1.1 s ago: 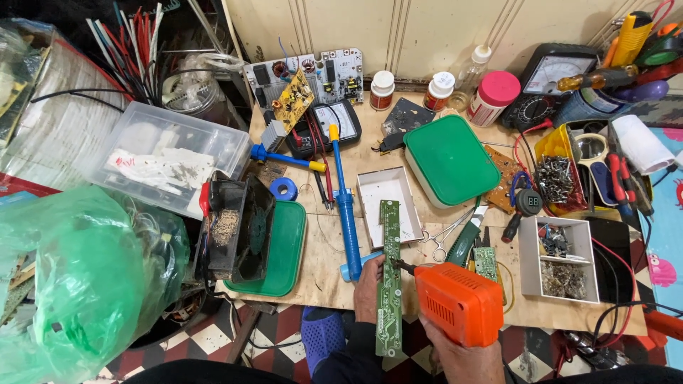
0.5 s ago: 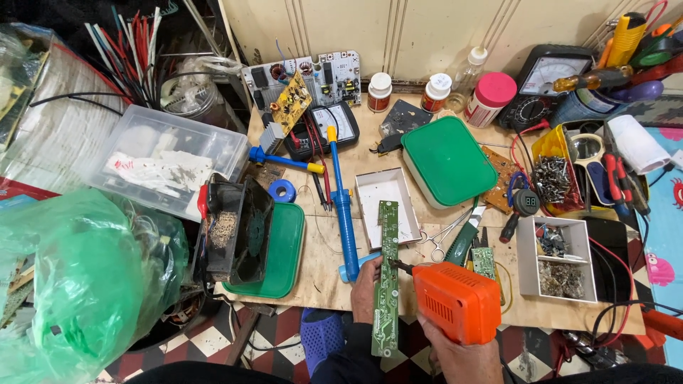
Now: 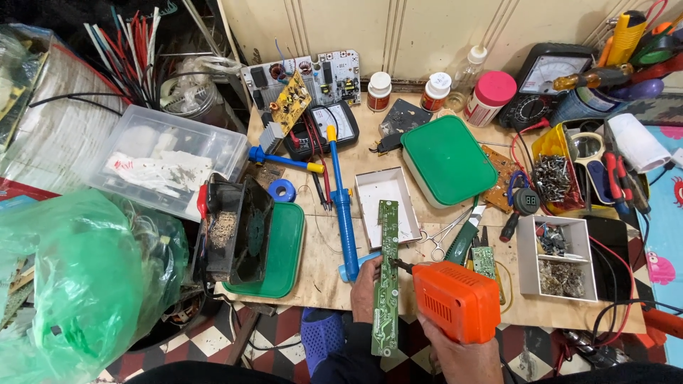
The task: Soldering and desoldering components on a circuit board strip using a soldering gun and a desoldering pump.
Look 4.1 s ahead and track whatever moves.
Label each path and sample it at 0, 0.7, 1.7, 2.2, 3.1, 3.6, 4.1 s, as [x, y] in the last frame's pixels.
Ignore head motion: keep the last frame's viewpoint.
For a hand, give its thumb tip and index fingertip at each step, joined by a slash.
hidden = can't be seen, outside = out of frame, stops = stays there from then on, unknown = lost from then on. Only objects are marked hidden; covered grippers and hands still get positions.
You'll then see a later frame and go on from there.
orange soldering gun: [454, 300] [453, 299] [467, 303] [641, 331] [589, 262] [588, 252] [649, 233]
long green and brown circuit board strip: [386, 277] [386, 277] [388, 277] [380, 235] [396, 186] stops
small black round component: hidden hidden hidden hidden [489, 221] [502, 207] [505, 187]
left hand: [393, 282]/[385, 259] [396, 287]/[386, 261] [392, 283]/[384, 263] [398, 231]/[385, 224] [484, 244]/[470, 217] [500, 231]/[490, 215] [499, 209]/[497, 184]
right hand: [425, 324]/[436, 307] [423, 322]/[436, 307] [433, 324]/[441, 315] [552, 318]/[569, 311] [566, 264]/[545, 274] [608, 256]/[609, 275] [514, 218]/[505, 187]

